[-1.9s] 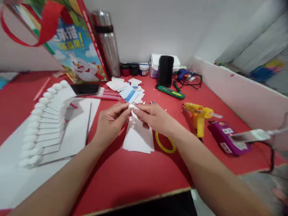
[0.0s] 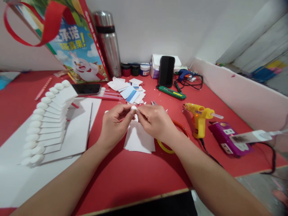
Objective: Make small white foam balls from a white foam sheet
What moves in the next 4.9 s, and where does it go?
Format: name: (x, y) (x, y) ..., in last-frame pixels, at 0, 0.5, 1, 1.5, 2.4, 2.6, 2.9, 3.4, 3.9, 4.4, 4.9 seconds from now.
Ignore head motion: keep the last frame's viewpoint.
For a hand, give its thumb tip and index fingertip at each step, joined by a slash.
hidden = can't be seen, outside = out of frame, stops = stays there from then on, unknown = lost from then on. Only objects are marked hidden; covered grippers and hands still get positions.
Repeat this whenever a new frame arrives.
right hand: (138, 112)/(141, 121) (141, 110)/(145, 118) (138, 114)/(136, 110) (137, 108)/(136, 111) (139, 111)/(144, 122) (137, 112)/(143, 123) (137, 114)/(140, 123) (142, 116)/(139, 121) (138, 106)/(137, 116) (138, 107)/(138, 116) (136, 110)/(137, 117)

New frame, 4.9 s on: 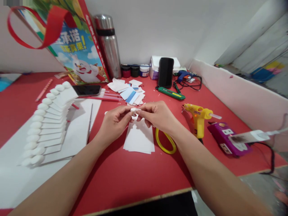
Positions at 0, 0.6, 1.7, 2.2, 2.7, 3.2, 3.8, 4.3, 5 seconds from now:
left hand: (134, 113)/(137, 109) (135, 112)/(137, 108) (136, 113)/(135, 111) (136, 113)/(135, 111) (137, 115)/(137, 112) (137, 114)/(137, 112) (137, 116)/(134, 114) (136, 118)/(133, 117) (135, 113)/(134, 110)
right hand: (136, 111)/(137, 118) (138, 112)/(141, 122) (137, 112)/(140, 112) (139, 110)/(138, 113) (138, 111)/(136, 108) (138, 114)/(138, 117) (138, 112)/(137, 116) (137, 114)/(137, 118) (135, 112)/(137, 110)

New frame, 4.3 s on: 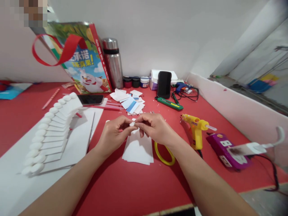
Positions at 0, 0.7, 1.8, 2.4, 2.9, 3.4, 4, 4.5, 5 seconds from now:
small white foam ball with paper wrap: (133, 124) (133, 120) (134, 123) (138, 125) (138, 126) (137, 124) (138, 122) (141, 125) (141, 125)
yellow hot glue gun: (196, 125) (196, 125) (196, 125) (196, 125) (196, 125) (237, 110) (157, 102) (158, 106) (157, 107)
left hand: (136, 127)/(133, 126) (135, 123)/(134, 120) (135, 124)/(137, 122) (138, 127)/(139, 124) (138, 127)/(141, 125) (137, 126)/(139, 122) (137, 124)/(141, 118) (139, 127)/(144, 121) (137, 125)/(142, 121)
right hand: (136, 124)/(136, 128) (135, 122)/(137, 120) (179, 127)/(177, 126) (201, 139)/(215, 146) (195, 133)/(197, 139) (205, 130)/(207, 130) (143, 122)/(146, 118) (143, 123)/(146, 121) (144, 122)/(147, 121)

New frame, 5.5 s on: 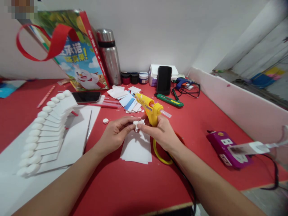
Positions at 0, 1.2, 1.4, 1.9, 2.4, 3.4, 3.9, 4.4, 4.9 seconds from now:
small white foam ball with paper wrap: (138, 124) (126, 115) (127, 115) (128, 116) (126, 114) (125, 113) (126, 115) (126, 114) (128, 114)
yellow hot glue gun: (151, 108) (152, 115) (152, 115) (153, 115) (152, 116) (152, 117) (151, 118) (153, 116) (157, 113)
left hand: (135, 125)/(141, 121) (126, 116)/(126, 112) (126, 116)/(126, 113) (126, 117)/(126, 113) (125, 116)/(126, 113) (125, 114)/(123, 111) (127, 116)/(126, 112) stops
right hand: (137, 125)/(142, 121) (148, 125)/(152, 132) (147, 125)/(152, 131) (148, 123)/(155, 133) (148, 125)/(156, 134) (147, 127)/(155, 137) (145, 127)/(154, 136) (146, 126)/(157, 136) (149, 123)/(155, 133)

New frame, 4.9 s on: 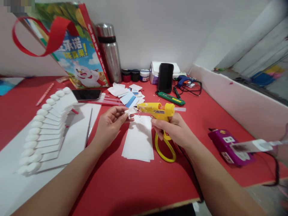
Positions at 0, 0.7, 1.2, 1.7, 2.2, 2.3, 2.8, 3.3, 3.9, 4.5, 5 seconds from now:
small white foam ball with paper wrap: (130, 112) (133, 116) (134, 117) (136, 118) (136, 118) stops
yellow hot glue gun: (159, 111) (190, 114) stops
left hand: (129, 113)/(127, 111) (132, 117)/(130, 114) (133, 119)/(132, 116) (134, 118)/(134, 116) (136, 118)/(135, 115) (136, 118)/(135, 116) (138, 119)/(139, 115) (138, 120)/(139, 117) (138, 122)/(136, 119) stops
right hand: (151, 121)/(157, 131) (180, 117)/(193, 128) (166, 122)/(160, 116) (141, 118)/(140, 117) (139, 119)/(138, 119) (139, 120)/(138, 120) (142, 120)/(139, 122) (141, 120)/(139, 122) (140, 121)/(137, 118) stops

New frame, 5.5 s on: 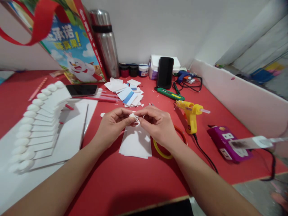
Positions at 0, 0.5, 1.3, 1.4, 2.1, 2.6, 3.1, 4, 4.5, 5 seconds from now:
left hand: (137, 118)/(134, 117) (136, 117)/(133, 115) (134, 115)/(132, 113) (134, 115)/(132, 113) (134, 116)/(129, 104) (135, 117)/(128, 101) (135, 118)/(125, 98) (138, 121)/(128, 95) stops
right hand: (140, 119)/(134, 117) (142, 118)/(136, 111) (140, 120)/(135, 117) (140, 121)/(135, 117) (141, 120)/(135, 117) (141, 119)/(134, 117) (142, 122)/(134, 119) (143, 119)/(134, 119) (143, 120)/(134, 119) (137, 122)/(135, 121)

